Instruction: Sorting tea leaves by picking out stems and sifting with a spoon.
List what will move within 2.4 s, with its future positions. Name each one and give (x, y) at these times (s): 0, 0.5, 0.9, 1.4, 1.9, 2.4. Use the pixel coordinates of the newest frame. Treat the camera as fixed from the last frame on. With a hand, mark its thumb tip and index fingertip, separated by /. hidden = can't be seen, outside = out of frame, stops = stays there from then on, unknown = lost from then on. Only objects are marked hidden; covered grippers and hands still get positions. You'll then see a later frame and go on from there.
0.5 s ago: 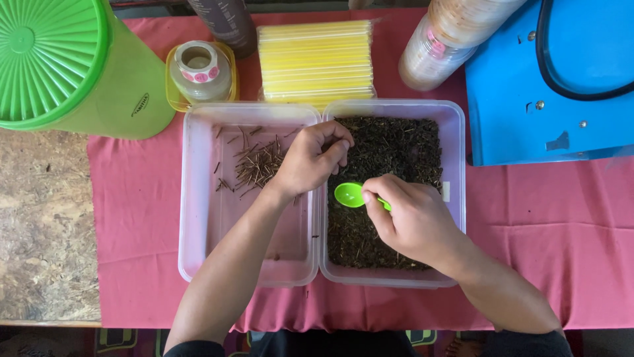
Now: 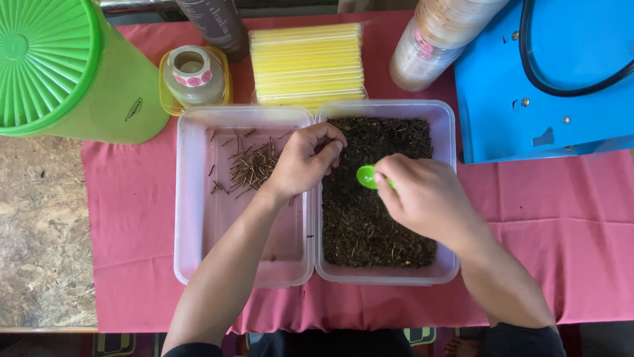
small green plastic spoon: (374, 178) (354, 208) (381, 173) (378, 174) (389, 212) (391, 167)
right hand: (379, 174)/(379, 182) (363, 212)/(356, 211) (383, 169)/(374, 167) (386, 175)/(379, 173) (384, 199)/(391, 219) (389, 156)/(392, 172)

